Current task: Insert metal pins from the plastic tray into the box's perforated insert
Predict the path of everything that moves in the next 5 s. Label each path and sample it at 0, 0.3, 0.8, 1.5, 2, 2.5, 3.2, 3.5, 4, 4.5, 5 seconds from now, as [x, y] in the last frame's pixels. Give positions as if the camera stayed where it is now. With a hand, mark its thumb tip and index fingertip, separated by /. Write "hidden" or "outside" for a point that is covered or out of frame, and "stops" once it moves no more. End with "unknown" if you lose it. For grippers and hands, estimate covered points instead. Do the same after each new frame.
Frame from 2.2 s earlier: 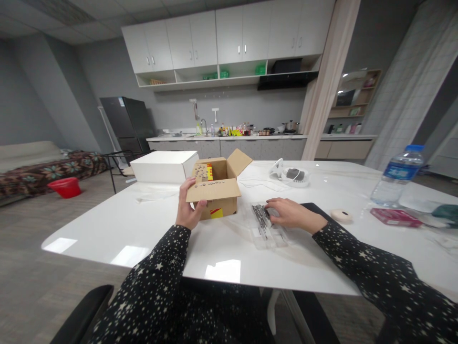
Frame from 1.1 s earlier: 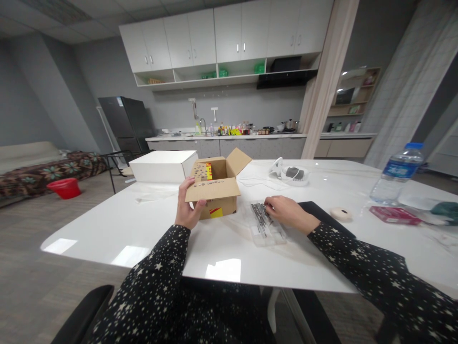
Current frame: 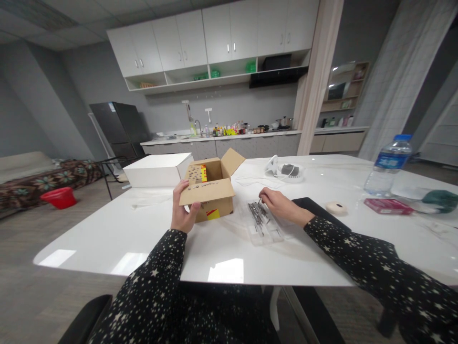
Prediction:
thin metal pin: [260, 199] [261, 199] [258, 200] [252, 176] [214, 168] [212, 172] [208, 178] stops
left hand: [199, 202]/[189, 183] [198, 202]/[189, 184] [197, 201]/[188, 185] [191, 204]/[186, 186] [190, 204]/[183, 185] [189, 205]/[182, 185] stops
right hand: [262, 196]/[260, 200] [261, 195]/[261, 199] [260, 198]/[260, 201] [254, 166]/[257, 172] [209, 157]/[216, 165] [209, 165]/[212, 168] [205, 168]/[211, 171] [203, 169]/[209, 173] stops

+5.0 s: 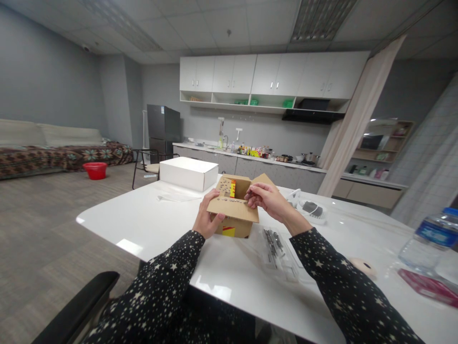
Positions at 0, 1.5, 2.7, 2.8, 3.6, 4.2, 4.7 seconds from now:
left hand: [223, 214]/[219, 194] [223, 212]/[219, 194] [221, 214]/[218, 191] [219, 213]/[217, 190] [204, 192]/[201, 203] [197, 209]/[194, 215] [197, 210]/[193, 215]
right hand: [246, 187]/[249, 193] [253, 191]/[249, 191] [275, 208]/[265, 202] [282, 213]/[273, 210] [287, 240]/[280, 236] [286, 248]/[277, 237] [285, 246]/[277, 239]

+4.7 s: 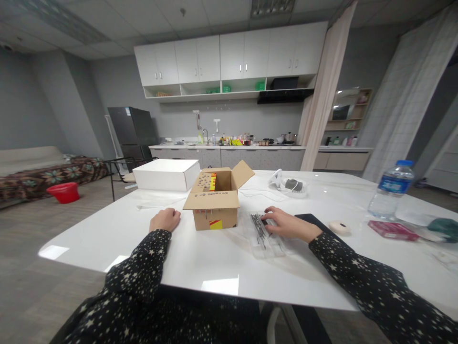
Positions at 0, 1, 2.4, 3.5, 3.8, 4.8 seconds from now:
thin metal pin: hidden [264, 214] [264, 211] [228, 180] [225, 181] [224, 185]
left hand: [177, 213]/[175, 218] [176, 213]/[175, 218] [176, 214]/[175, 219] [176, 214]/[174, 219] [175, 214]/[174, 219] [189, 210]/[185, 194]
right hand: [267, 227]/[260, 222] [265, 210]/[263, 213] [268, 203]/[265, 209] [228, 172]/[231, 176] [226, 173]/[228, 176] [227, 178]/[227, 180]

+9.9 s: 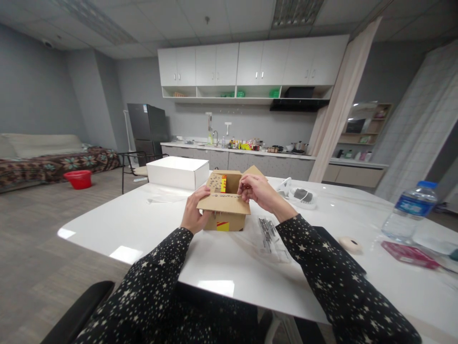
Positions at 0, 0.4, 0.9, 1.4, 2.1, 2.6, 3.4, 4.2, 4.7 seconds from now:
right hand: [242, 183]/[242, 185] [242, 183]/[242, 185] [241, 185]/[241, 187] [244, 186]/[237, 184] [254, 191]/[241, 188] [255, 195]/[241, 193] [255, 200]/[241, 196] [276, 233]/[272, 231] [273, 247]/[267, 238]

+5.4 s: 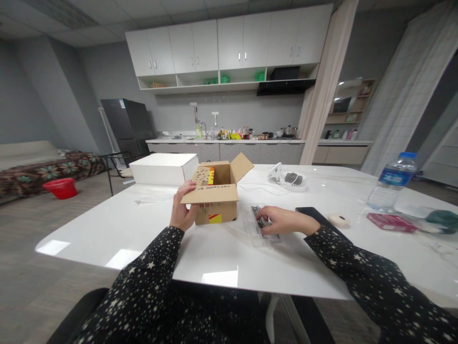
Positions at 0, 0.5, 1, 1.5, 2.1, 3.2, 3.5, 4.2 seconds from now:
right hand: [264, 232]/[257, 224] [264, 235]/[257, 227] [265, 232]/[258, 230] [266, 231]/[258, 233] [273, 234]/[266, 238] [273, 238]/[269, 237] [274, 242]/[275, 244] [275, 239]/[273, 240]

